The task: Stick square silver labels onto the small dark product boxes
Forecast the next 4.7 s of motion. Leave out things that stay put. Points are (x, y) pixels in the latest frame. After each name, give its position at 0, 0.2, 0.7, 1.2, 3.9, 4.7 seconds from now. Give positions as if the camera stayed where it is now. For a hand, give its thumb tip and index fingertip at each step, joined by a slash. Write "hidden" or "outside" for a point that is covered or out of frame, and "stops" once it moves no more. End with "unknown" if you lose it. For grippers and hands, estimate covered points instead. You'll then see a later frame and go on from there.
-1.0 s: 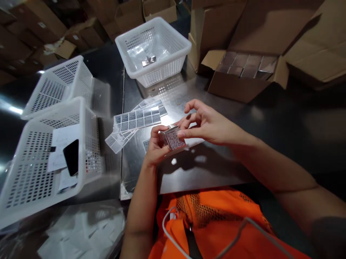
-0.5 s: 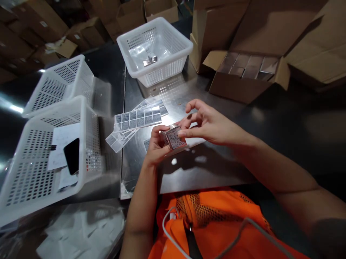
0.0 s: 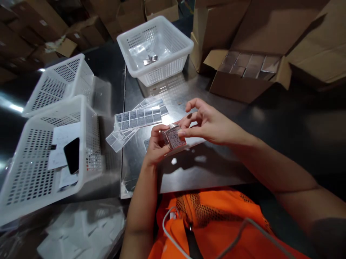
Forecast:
small dark product box: (175, 138) (175, 138) (183, 148) (310, 45) hidden hidden
small brown cardboard carton: (247, 76) (247, 76) (247, 76) (247, 76) (244, 113) (236, 125)
left hand: (177, 146)/(167, 130) (177, 147)/(166, 130) (184, 152)/(175, 131) (185, 146)/(165, 118) (228, 122)/(212, 120) (237, 127)/(219, 119)
right hand: (177, 135)/(187, 112) (177, 135)/(187, 112) (191, 148)/(181, 121) (298, 60)/(310, 38) (278, 129)/(273, 122) (262, 149)/(253, 104)

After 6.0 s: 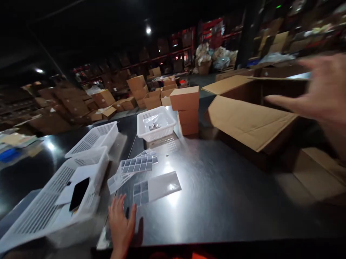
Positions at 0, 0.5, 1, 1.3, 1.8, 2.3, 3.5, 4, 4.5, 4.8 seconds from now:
small brown cardboard carton: (185, 99) (188, 99) (192, 125) (207, 166) (204, 165) (207, 175) (212, 182) (206, 175) (200, 168) (194, 157)
block of small dark product boxes: hidden hidden hidden hidden hidden (202, 172) (211, 181) hidden hidden hidden

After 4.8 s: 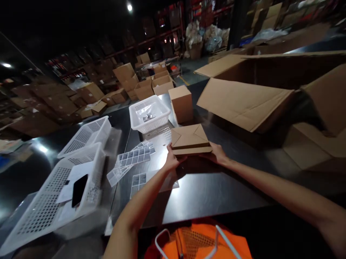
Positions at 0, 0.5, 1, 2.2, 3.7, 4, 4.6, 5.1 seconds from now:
small brown cardboard carton: (190, 142) (193, 134) (183, 116) (113, 133) (117, 134) stops
block of small dark product boxes: hidden (194, 155) (196, 141) (196, 141) (208, 129) (208, 129) (204, 130) (204, 130)
white backing sheet with silver labels: (151, 183) (151, 183) (151, 183) (151, 183) (151, 183) (151, 183) (151, 183) (176, 162)
left hand: (187, 157)/(174, 143) (185, 149)/(172, 136) (169, 136)/(159, 125) (126, 202)/(122, 194) (190, 123)/(189, 121) (191, 122)/(189, 120) (142, 196)/(143, 190) (165, 166)/(166, 163)
right hand: (199, 153)/(199, 145) (202, 149)/(203, 137) (198, 135)/(199, 107) (110, 148)/(113, 147) (219, 118)/(206, 120) (222, 116)/(208, 122) (213, 140)/(214, 129) (182, 147)/(177, 137)

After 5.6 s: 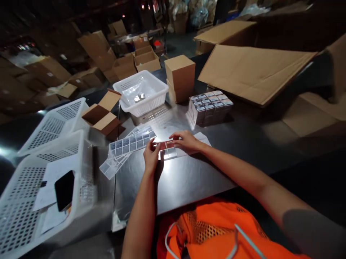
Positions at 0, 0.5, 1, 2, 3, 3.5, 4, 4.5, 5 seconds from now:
white backing sheet with silver labels: (181, 147) (181, 149) (177, 148) (177, 148) (177, 148) (187, 149) (190, 145) (177, 131) (177, 131)
small dark product box: hidden hidden (183, 124) (177, 149) (177, 149) (155, 139) (161, 141) (173, 144) (178, 153)
square silver label: hidden hidden hidden hidden hidden hidden hidden (188, 141) (177, 146)
left hand: (160, 143)/(156, 139) (158, 146)/(154, 140) (171, 147)/(164, 139) (179, 155)/(172, 143) (180, 156)/(173, 143) (156, 141)/(149, 140) (163, 141)/(156, 140) (174, 152)/(165, 140) (182, 160)/(170, 149)
right hand: (173, 141)/(169, 139) (187, 127)/(181, 119) (186, 131)/(180, 126) (180, 147)/(183, 134) (179, 146)/(187, 131) (168, 160)/(168, 153) (173, 156)/(170, 158) (188, 138)/(188, 129) (179, 149)/(185, 135)

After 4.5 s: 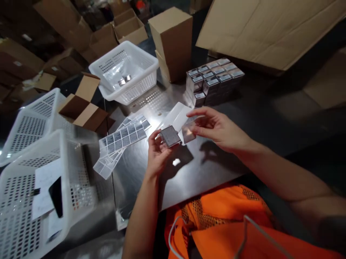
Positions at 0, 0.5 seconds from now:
small dark product box: (170, 137) (177, 147)
square silver label: (189, 133) (175, 140)
left hand: (172, 147)/(160, 132) (183, 155)/(168, 143)
right hand: (188, 129)/(188, 117) (178, 144)/(184, 124)

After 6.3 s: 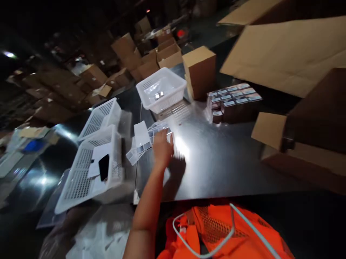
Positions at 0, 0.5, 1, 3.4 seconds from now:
white backing sheet with silver labels: (142, 135) (141, 137) (168, 154) (199, 176)
left hand: (175, 135)/(172, 131) (140, 147)/(136, 146) (166, 149)/(167, 146) (185, 147)/(179, 135)

